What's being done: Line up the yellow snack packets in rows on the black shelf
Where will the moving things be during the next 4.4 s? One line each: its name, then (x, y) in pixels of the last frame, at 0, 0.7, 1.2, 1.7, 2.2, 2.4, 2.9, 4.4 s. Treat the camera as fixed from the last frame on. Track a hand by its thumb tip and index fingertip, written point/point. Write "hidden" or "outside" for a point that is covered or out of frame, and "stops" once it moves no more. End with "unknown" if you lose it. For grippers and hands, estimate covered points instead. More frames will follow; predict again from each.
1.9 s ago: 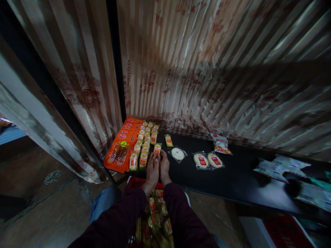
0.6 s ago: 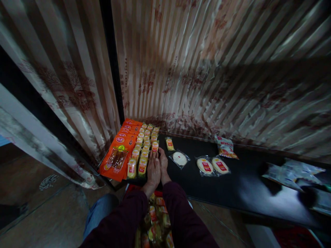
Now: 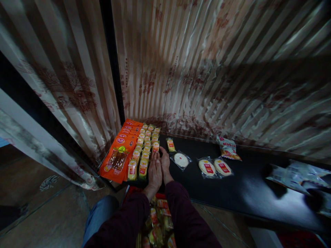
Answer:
left hand: (158, 160)/(157, 153) (158, 158)/(157, 151) (158, 158)/(156, 150) (157, 159)/(155, 150) (157, 158)/(156, 151) (158, 160)/(157, 151) (160, 169)/(160, 162) (155, 160)/(156, 155)
right hand: (158, 152)/(159, 148) (152, 156)/(151, 149) (157, 152)/(155, 145) unknown

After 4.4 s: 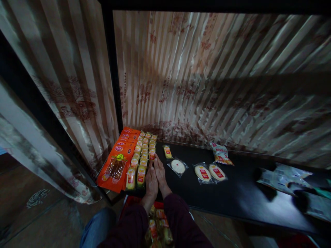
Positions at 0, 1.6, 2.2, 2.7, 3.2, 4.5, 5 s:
left hand: (153, 167)/(153, 162) (154, 170)/(154, 164) (155, 176)/(157, 171) unknown
right hand: (156, 160)/(154, 155) (158, 162)/(155, 158) (161, 168)/(158, 164) (160, 180)/(157, 174) (159, 194)/(155, 187) outside outside

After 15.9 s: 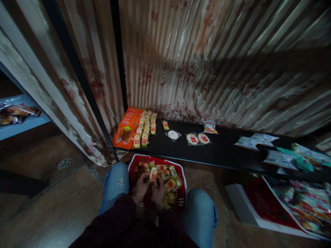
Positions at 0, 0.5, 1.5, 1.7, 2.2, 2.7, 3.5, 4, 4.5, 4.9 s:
yellow snack packet with red label: (154, 174) (155, 166) (157, 147) (157, 143) (156, 137) (155, 133) stops
left hand: (152, 179)/(151, 177) (152, 175)/(153, 168) (152, 155)/(155, 151) (152, 153)/(155, 147) (154, 145)/(156, 141) (157, 141)/(156, 136) (157, 140)/(157, 135) stops
right hand: (155, 179)/(155, 176) (156, 174)/(156, 168) (158, 152)/(159, 147) (158, 149)/(159, 144) (157, 143)/(158, 138) (158, 139)/(156, 133) (158, 136)/(156, 132) (156, 133)/(154, 130) (156, 132)/(153, 127) (157, 135)/(156, 132)

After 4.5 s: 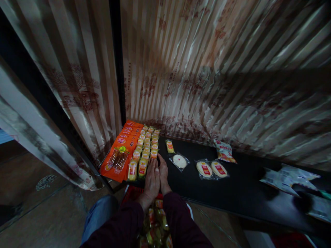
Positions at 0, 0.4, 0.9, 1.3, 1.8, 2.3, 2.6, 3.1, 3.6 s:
left hand: (157, 169)/(157, 160) (158, 170)/(157, 160) (158, 172)/(159, 164) (159, 181)/(163, 175) (158, 199)/(162, 190) (156, 219)/(161, 208) (158, 243)/(161, 233) unknown
right hand: (157, 161)/(153, 152) (157, 163)/(156, 156) (160, 168)/(159, 159) (162, 177)/(160, 167) (161, 193)/(156, 182) (158, 212)/(151, 199) (163, 239)/(161, 220) (157, 247)/(152, 223) (163, 234)/(160, 220)

